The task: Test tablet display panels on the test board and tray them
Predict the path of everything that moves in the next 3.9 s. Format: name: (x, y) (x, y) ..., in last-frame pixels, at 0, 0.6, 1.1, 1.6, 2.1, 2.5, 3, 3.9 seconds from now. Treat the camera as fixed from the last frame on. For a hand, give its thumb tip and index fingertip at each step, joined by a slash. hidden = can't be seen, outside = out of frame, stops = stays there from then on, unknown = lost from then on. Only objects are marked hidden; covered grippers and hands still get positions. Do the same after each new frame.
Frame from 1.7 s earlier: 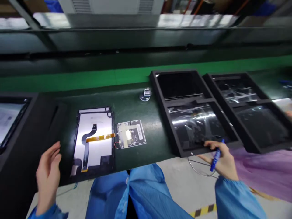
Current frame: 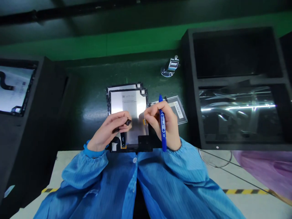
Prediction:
blue marker pen: (162, 123) (156, 125) (155, 125) (154, 126) (152, 126) (151, 127) (150, 129) hidden
orange flex cable: (146, 122) (142, 122) (141, 122) (141, 122) hidden hidden hidden (142, 115)
left hand: (131, 116)/(125, 127) (134, 120)/(134, 126) (134, 120)/(133, 125) (134, 120)/(134, 125) (135, 120)/(135, 126) (136, 121)/(136, 126) (137, 122)/(138, 128) (107, 119)/(111, 112)
right hand: (144, 115)/(151, 116) (142, 114)/(146, 118) (141, 115)/(145, 118) (141, 116)/(144, 118) (141, 117)/(141, 118) (141, 118)/(141, 122) (142, 118)/(144, 127) unknown

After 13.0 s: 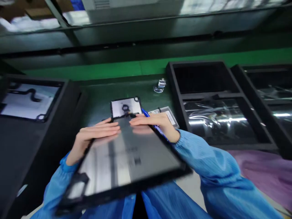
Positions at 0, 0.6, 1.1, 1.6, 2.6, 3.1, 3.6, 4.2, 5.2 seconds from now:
blue marker pen: (154, 124) (142, 111) (155, 126) (148, 132) (165, 90) (161, 107) (158, 112) (148, 122) (162, 115)
tablet display panel: (125, 159) (125, 139) (119, 136) (120, 135) (114, 138) (68, 150) (5, 167) stops
tablet display panel: (126, 108) (126, 108) (126, 108) (126, 108) (126, 108) (126, 108) (126, 108) (126, 108) (132, 122)
orange flex cable: (138, 118) (138, 118) (143, 123) (141, 126) (138, 126) (138, 126) (138, 126) (133, 116) (148, 109)
left hand: (107, 129)/(113, 131) (107, 130)/(119, 125) (129, 125)/(134, 122) (133, 131)/(128, 133) (101, 154)/(109, 144) unknown
right hand: (139, 127)/(132, 127) (138, 113)/(135, 100) (138, 125)/(142, 121) (133, 131)/(139, 129) (158, 89)/(157, 77) (150, 106)/(148, 103) (147, 113)/(146, 110) (140, 124)/(134, 117) (147, 111)/(144, 106)

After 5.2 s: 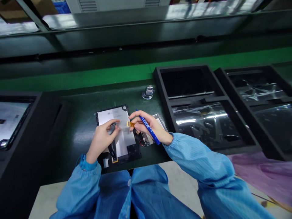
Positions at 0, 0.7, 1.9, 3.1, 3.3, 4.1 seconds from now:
blue marker pen: (149, 128) (147, 131) (149, 163) (129, 146) (129, 153) (139, 132)
tablet display panel: (118, 137) (116, 133) (113, 133) (110, 136) (110, 136) (112, 133)
orange flex cable: (131, 125) (134, 126) (127, 138) (115, 148) (129, 143) (128, 130)
left hand: (119, 127)/(120, 124) (116, 125)/(117, 135) (102, 123)/(104, 127) (106, 127)/(104, 127) (103, 126)/(103, 126) (118, 131)/(120, 128)
right hand: (132, 125)/(129, 118) (128, 129)/(129, 123) (130, 145)/(133, 146) (117, 144)/(118, 144) (119, 153)/(120, 149) (122, 131)/(130, 126)

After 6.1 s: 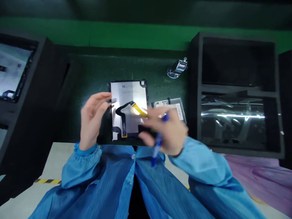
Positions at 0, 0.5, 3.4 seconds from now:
blue marker pen: (159, 140) (133, 164) (184, 124)
tablet display panel: (130, 110) (130, 126) hidden
left hand: (110, 102)/(113, 95) (93, 110)/(92, 103) unknown
right hand: (134, 134)/(134, 123) (126, 155)/(120, 154) (158, 124)/(200, 89)

